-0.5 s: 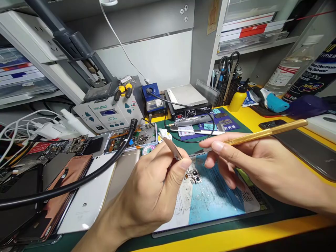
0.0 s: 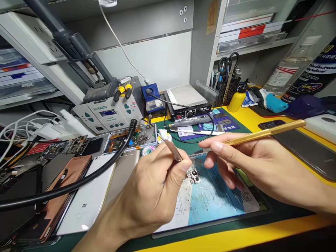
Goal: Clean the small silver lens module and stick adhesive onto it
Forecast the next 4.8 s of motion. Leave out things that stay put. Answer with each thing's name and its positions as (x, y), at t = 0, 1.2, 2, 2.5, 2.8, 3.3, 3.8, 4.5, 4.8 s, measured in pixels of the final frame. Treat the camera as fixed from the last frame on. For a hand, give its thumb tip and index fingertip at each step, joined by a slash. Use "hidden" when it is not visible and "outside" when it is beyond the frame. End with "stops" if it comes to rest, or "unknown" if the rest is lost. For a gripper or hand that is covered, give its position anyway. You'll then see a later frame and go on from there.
gold-handled craft knife: (250, 137) (236, 150) (238, 144) (238, 148) (235, 155) (241, 169) (241, 167) (235, 161) (235, 162)
metal tweezers: (176, 154) (173, 164) (177, 148) hidden hidden hidden hidden hidden hidden
left hand: (184, 164)/(192, 171) (150, 147)/(185, 166) (167, 124)/(177, 172) (157, 118)/(169, 179) (158, 115)/(165, 170) (160, 115)/(160, 163) (162, 112)/(161, 163) (157, 115)/(161, 161) (158, 114)/(161, 160)
right hand: (208, 146)/(202, 155) (199, 161)/(208, 179) (208, 149)/(207, 166) (202, 161)/(213, 175) (201, 166)/(210, 183) (203, 175)/(208, 186) (202, 175)/(210, 187) (199, 169)/(208, 181) (199, 170)/(208, 183)

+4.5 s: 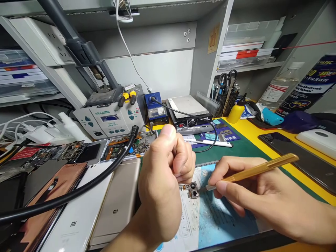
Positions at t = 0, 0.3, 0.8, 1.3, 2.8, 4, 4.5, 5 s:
gold-handled craft knife: (248, 173) (248, 174) (247, 179) (247, 180) (247, 177) (249, 178) (255, 180) (265, 210)
right hand: (211, 181)/(219, 195) (211, 182)/(219, 196) (210, 188)/(214, 199) (211, 190)/(210, 200) (212, 188)/(209, 196) (212, 187)/(209, 194) (214, 185)/(217, 197) (225, 200)/(220, 206)

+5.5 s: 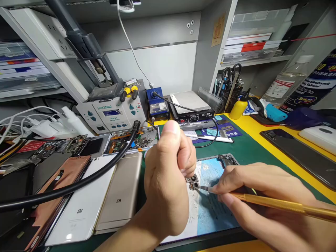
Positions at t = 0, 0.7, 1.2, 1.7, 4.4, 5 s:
gold-handled craft knife: (265, 202) (264, 199) (266, 200) (259, 178) hidden hidden
left hand: (169, 112)/(180, 167) (172, 116)/(180, 165) (172, 109)/(180, 164) (170, 111)/(180, 164) (158, 106)/(179, 166) (159, 107)/(178, 166)
right hand: (225, 198)/(220, 199) (224, 196)/(219, 199) (227, 195)/(220, 198) (220, 191)/(221, 197) unknown

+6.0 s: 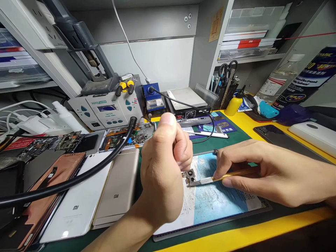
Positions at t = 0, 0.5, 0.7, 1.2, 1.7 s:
gold-handled craft knife: (231, 176) (223, 168) (223, 170) stops
right hand: (227, 183)/(225, 186) (221, 177)/(211, 176) (221, 177)/(210, 177) (222, 180)/(211, 180) (221, 177)/(212, 179)

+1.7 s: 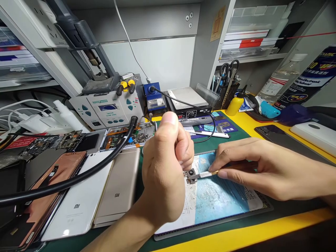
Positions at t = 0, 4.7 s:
gold-handled craft knife: (223, 171) (224, 179)

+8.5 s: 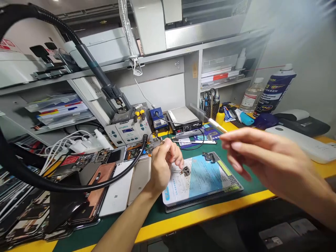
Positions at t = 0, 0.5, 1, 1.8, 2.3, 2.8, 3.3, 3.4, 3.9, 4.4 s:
gold-handled craft knife: (220, 129) (196, 127) (200, 126) (211, 123) (212, 121) (209, 128) (223, 130) stops
metal tweezers: hidden (177, 150) (170, 150) (168, 148) (164, 142) (165, 143) (170, 144) stops
small silver dual-lens module: (186, 171) (186, 171) (187, 167) (182, 159) (179, 148) (179, 149) (186, 150) stops
left hand: (170, 139)/(173, 156) (183, 150)/(186, 160) (177, 152)/(178, 157) (168, 143)/(171, 145) (164, 140)/(167, 140) (165, 141)/(168, 141) (168, 141)/(171, 141) stops
right hand: (231, 146)/(224, 142) (194, 135)/(190, 134) (199, 134)/(194, 133) (204, 125)/(193, 131) (206, 117)/(197, 124) (207, 124)/(203, 130) (217, 132)/(213, 134) stops

